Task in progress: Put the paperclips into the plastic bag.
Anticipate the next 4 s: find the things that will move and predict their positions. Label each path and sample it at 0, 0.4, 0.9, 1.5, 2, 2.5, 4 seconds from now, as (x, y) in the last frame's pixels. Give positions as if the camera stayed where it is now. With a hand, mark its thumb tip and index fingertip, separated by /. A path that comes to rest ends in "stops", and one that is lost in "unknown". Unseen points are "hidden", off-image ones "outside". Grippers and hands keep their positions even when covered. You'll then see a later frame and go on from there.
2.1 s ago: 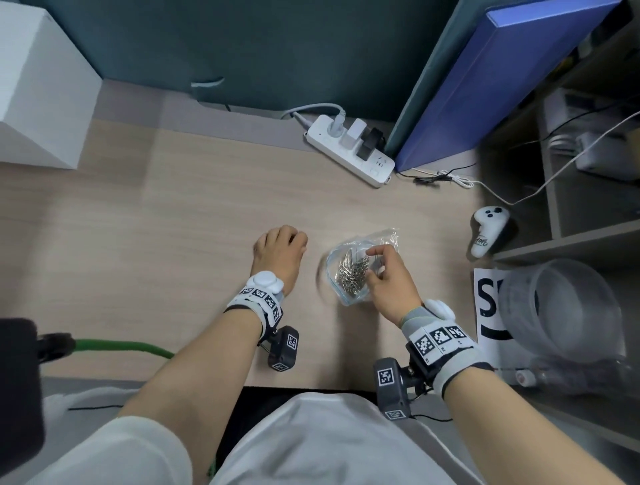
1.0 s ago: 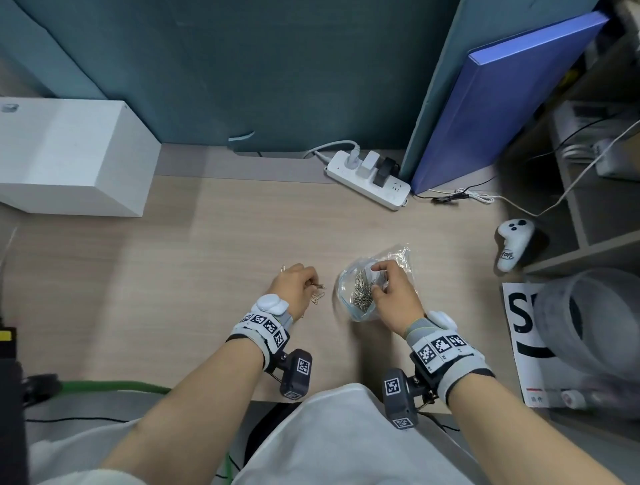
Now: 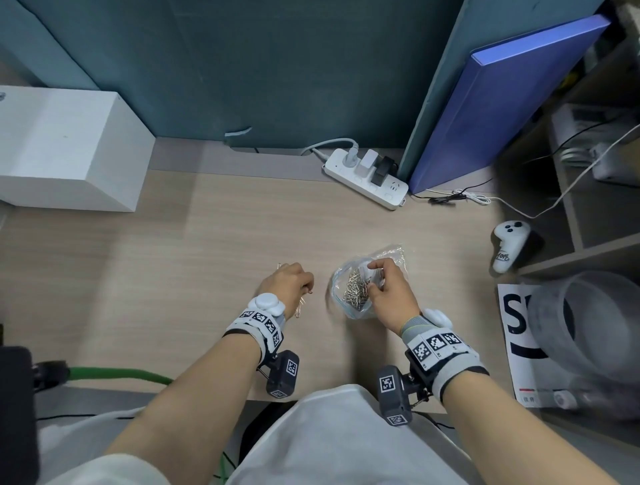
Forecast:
clear zip plastic bag: (361, 284) (361, 284) (361, 284) (407, 277) (409, 287) (377, 286) (360, 284)
bunch of silver paperclips: (301, 302) (299, 299) (292, 296) (281, 291) (281, 291) (279, 293) (312, 296)
left hand: (306, 288)/(310, 290) (298, 309)/(301, 299) (325, 284)/(324, 284) (339, 296)/(351, 279) (340, 321)/(352, 288) (298, 305)/(296, 272) (290, 293)/(299, 291)
right hand: (373, 286)/(369, 269) (369, 284)/(366, 269) (373, 287)/(369, 270) (434, 281)/(426, 263) (432, 297)/(421, 273) (398, 291)/(389, 270) (373, 291)/(363, 273)

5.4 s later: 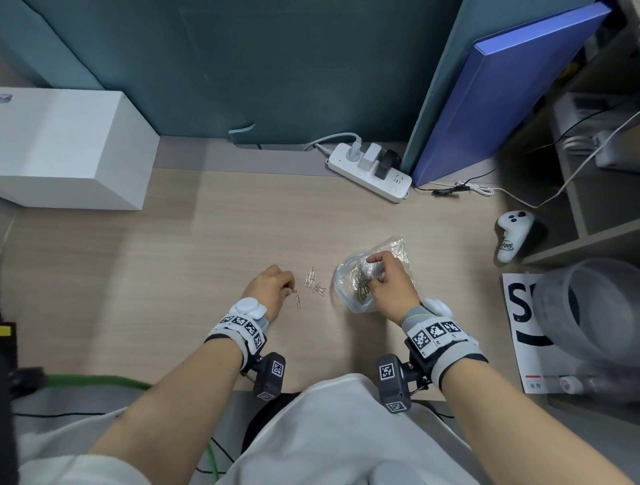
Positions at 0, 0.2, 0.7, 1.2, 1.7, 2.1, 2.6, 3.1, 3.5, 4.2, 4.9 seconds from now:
bunch of silver paperclips: (313, 284) (313, 284) (327, 291) (338, 275) (325, 281) (315, 285) (304, 291) (303, 302) (320, 305) (327, 308) (356, 279)
left hand: (286, 293)/(289, 292) (294, 281)/(298, 273) (321, 292)/(320, 284) (336, 277)/(336, 275) (333, 301)/(333, 276) (323, 281)/(322, 280) (297, 294)/(303, 289) (299, 304)/(300, 298) (313, 303)/(330, 295) (323, 309)/(323, 304) (352, 289)/(354, 278)

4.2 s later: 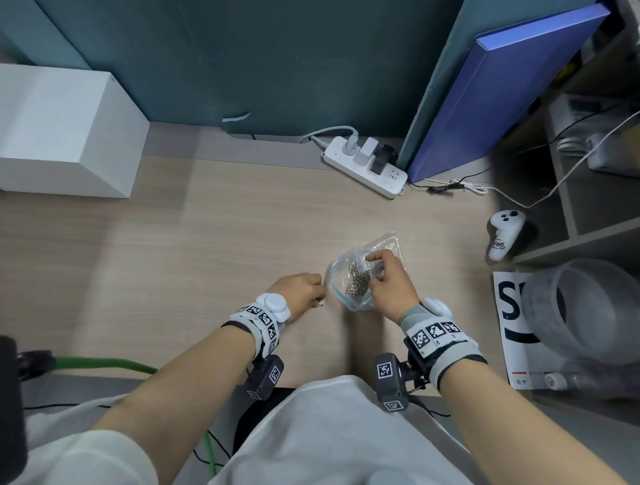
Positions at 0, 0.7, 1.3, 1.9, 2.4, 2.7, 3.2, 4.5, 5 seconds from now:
clear zip plastic bag: (358, 273) (362, 272) (359, 273) (361, 272) (364, 276) (360, 285) (349, 289) (334, 294) (336, 290)
bunch of silver paperclips: (320, 302) (350, 274) hidden hidden hidden hidden hidden hidden hidden
left hand: (316, 304)/(316, 299) (346, 284)/(348, 273) (292, 290)/(296, 287) (294, 294)/(304, 284) (288, 298)/(296, 296) (278, 303)/(283, 298) (281, 300)/(291, 293) (288, 295)/(296, 289) (328, 297)/(322, 303)
right hand: (377, 280)/(367, 261) (374, 281)/(365, 261) (378, 279)/(367, 260) (382, 278)/(373, 260) (385, 285)/(378, 267) (381, 293)/(374, 274) (369, 298)/(364, 280) (353, 300)/(347, 282) (343, 305)/(338, 278)

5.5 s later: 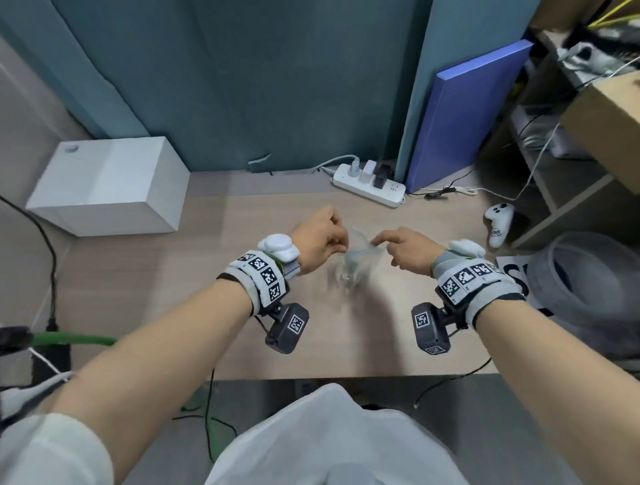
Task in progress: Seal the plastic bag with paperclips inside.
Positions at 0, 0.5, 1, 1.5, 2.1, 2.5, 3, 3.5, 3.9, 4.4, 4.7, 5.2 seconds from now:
clear zip plastic bag: (353, 264) (335, 295) (332, 299) (342, 273) (354, 298) (350, 276) (355, 286) (354, 275) (365, 265) stops
left hand: (342, 251)/(342, 252) (311, 274)/(319, 278) (312, 289)/(313, 286) (283, 269)/(297, 268) (348, 260)/(343, 262) (343, 264)/(347, 267) (350, 268)/(348, 278) (339, 224)/(343, 235) (363, 252)/(371, 240) (361, 247)/(365, 236) (366, 247)/(364, 240) (369, 238)/(362, 238)
right hand: (393, 247)/(372, 249) (351, 296)/(345, 299) (352, 314)/(348, 315) (365, 251)/(360, 254) (347, 258)/(350, 242) (362, 273)/(360, 260) (350, 275)/(358, 267) (359, 262)/(363, 254) (362, 254)/(368, 242) (376, 253)/(377, 244) (371, 248)/(377, 244) (369, 243)/(374, 243)

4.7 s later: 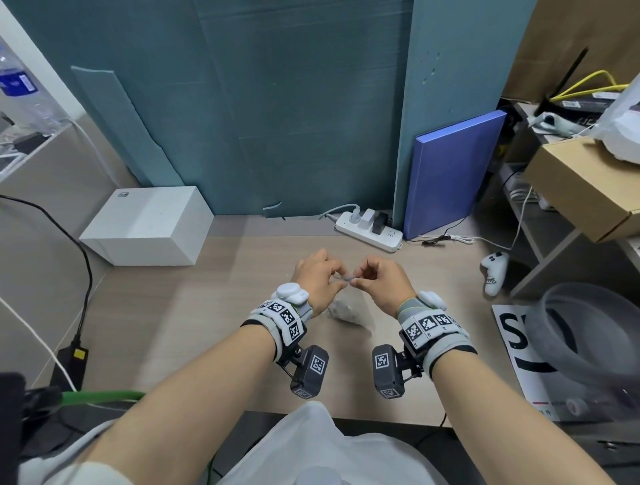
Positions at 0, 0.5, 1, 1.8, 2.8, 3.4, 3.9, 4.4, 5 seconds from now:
clear zip plastic bag: (350, 304) (348, 303) (344, 301) (344, 305) (346, 312) (336, 308) (337, 309) (332, 310) (331, 310)
left hand: (347, 283)/(346, 276) (350, 275)/(343, 274) (348, 275)/(341, 274) (345, 282)/(338, 280) (331, 288)/(327, 289) (325, 286)/(323, 285) (328, 290)/(323, 287) stops
right hand: (353, 285)/(357, 281) (351, 280)/(354, 279) (351, 278)/(355, 277) (349, 279)/(350, 281) (340, 282)/(338, 282) (338, 285)/(344, 283) (339, 286)/(341, 288) (334, 288)/(338, 289) (343, 287)/(348, 287)

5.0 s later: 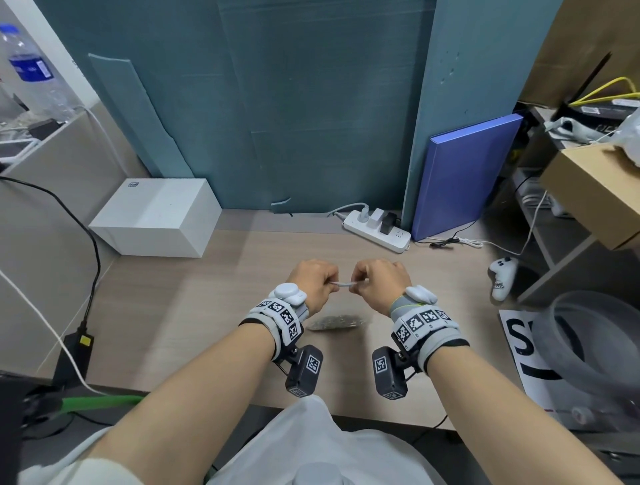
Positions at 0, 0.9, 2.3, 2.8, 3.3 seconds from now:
clear zip plastic bag: (338, 308) (344, 309) (340, 316) (338, 290) (331, 288)
left hand: (337, 287)/(332, 287) (349, 290)/(341, 288) (318, 297)/(308, 305) (306, 265)/(305, 250) (311, 286)/(311, 300)
right hand: (351, 285)/(357, 286) (361, 285)/(364, 290) (369, 290)/(382, 292) (369, 261)/(373, 251) (366, 299)/(365, 303)

